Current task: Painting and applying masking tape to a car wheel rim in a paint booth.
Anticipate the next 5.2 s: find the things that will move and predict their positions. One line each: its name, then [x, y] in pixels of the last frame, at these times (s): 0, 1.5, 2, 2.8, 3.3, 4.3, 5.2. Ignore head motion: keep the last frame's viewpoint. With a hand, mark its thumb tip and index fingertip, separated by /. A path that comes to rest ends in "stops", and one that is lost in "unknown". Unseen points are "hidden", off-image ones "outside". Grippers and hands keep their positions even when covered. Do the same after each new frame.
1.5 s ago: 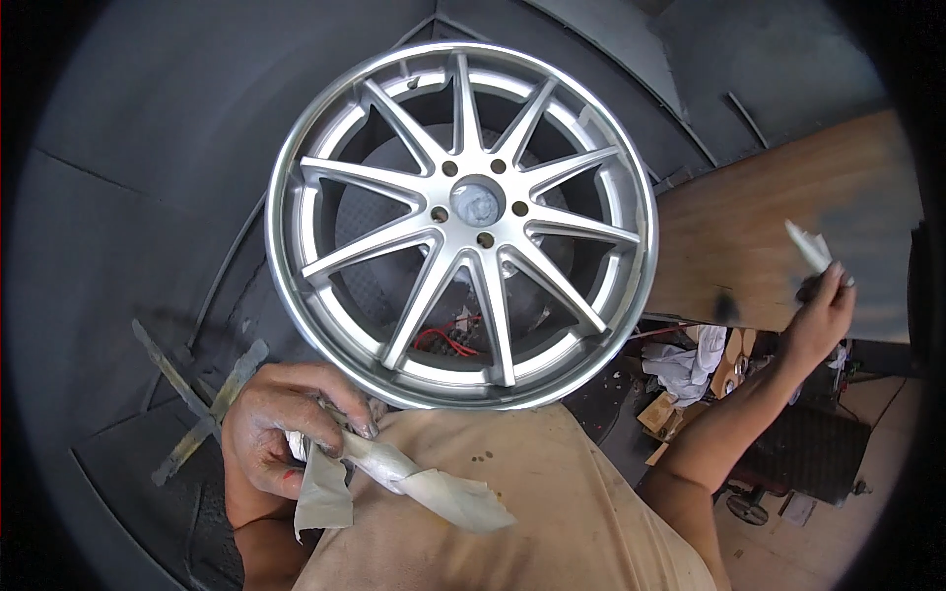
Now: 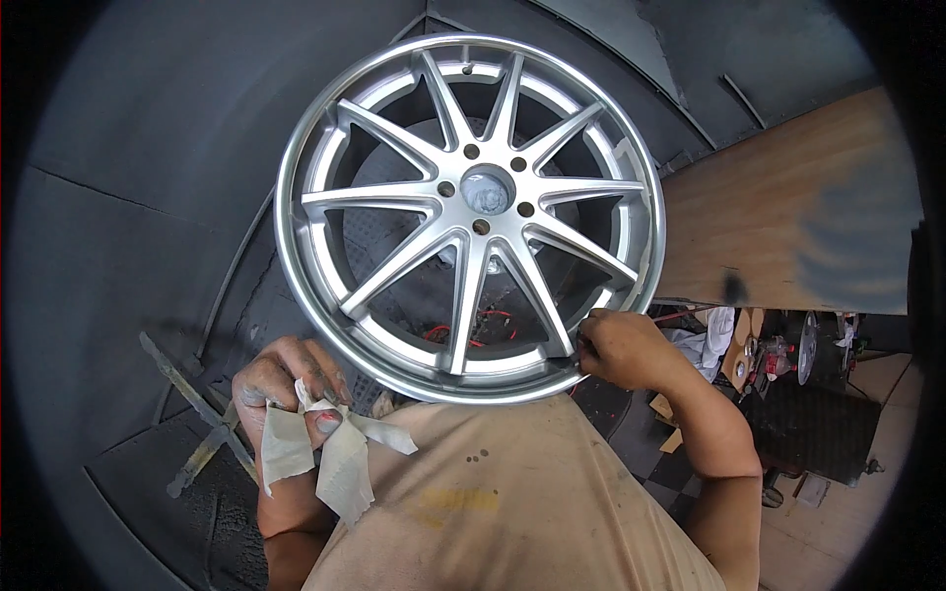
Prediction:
crumpled wad of masking tape: [333, 443] [329, 423] [328, 415] [422, 494] [445, 458] [422, 426] [432, 450]
piece of masking tape: [585, 322] [604, 298] [611, 303] [815, 261] hidden hidden hidden
long piece of masking tape: hidden hidden [654, 316] [654, 316] [654, 316] [661, 272] [648, 258]
left hand: [344, 421]/[293, 416] [341, 400]/[295, 398] [340, 391]/[295, 389] [444, 476]/[399, 453] [450, 463]/[428, 444] [431, 424]/[405, 398] [443, 444]/[412, 428]
right hand: [587, 353]/[593, 342] [604, 316]/[610, 314] [631, 297]/[642, 298] [832, 265]/[822, 272] [607, 361]/[616, 349] [686, 255]/[682, 261] [646, 279]/[666, 245]

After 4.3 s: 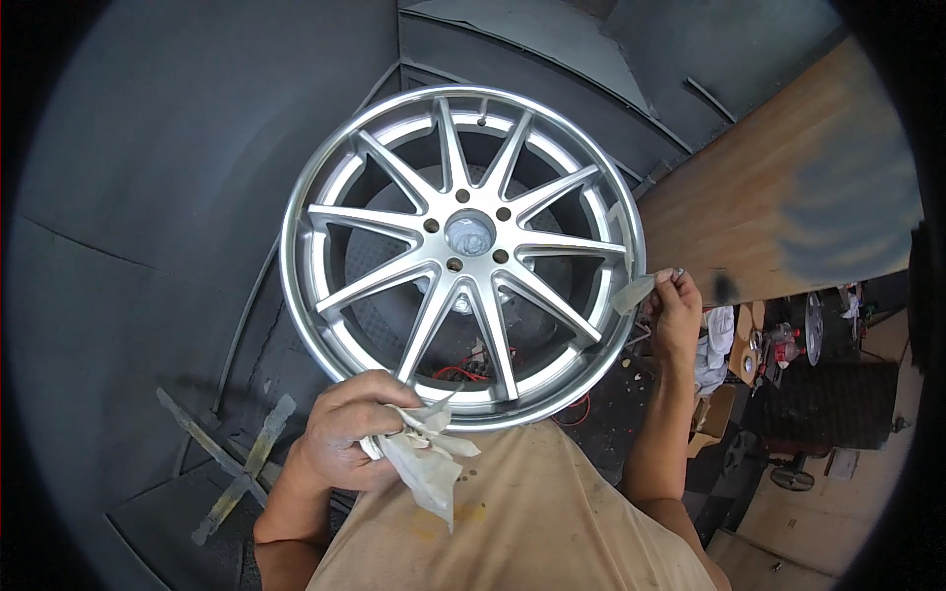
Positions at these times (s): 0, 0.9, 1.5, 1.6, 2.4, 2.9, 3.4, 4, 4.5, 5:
crumpled wad of masking tape: [418, 452] [432, 475] [433, 470] [436, 468] [455, 477] [431, 472] [389, 493] [449, 491] [476, 483] [633, 515]
long piece of masking tape: [633, 293] [614, 283] [646, 263] [665, 246] [794, 255] hidden hidden hidden hidden hidden
piece of masking tape: [615, 213] [615, 213] [615, 213] [615, 213] [615, 213] [615, 213] [624, 235] [624, 224] [745, 250] hidden
left hand: [426, 450]/[401, 430] [442, 468]/[413, 456] [435, 463]/[417, 452] [437, 461]/[419, 450] [473, 468]/[439, 450] [438, 489]/[411, 470] [407, 502]/[362, 484] [453, 503]/[432, 476] [477, 494]/[483, 467] [621, 530]/[640, 514]
right hand: [662, 270]/[660, 276] [624, 300]/[639, 265] [652, 263]/[657, 260] [671, 240]/[673, 243] [786, 272]/[799, 234] [678, 259]/[682, 247] [630, 251]/[635, 245] [635, 233]/[640, 220] [767, 268]/[763, 267] [629, 505]/[629, 480]

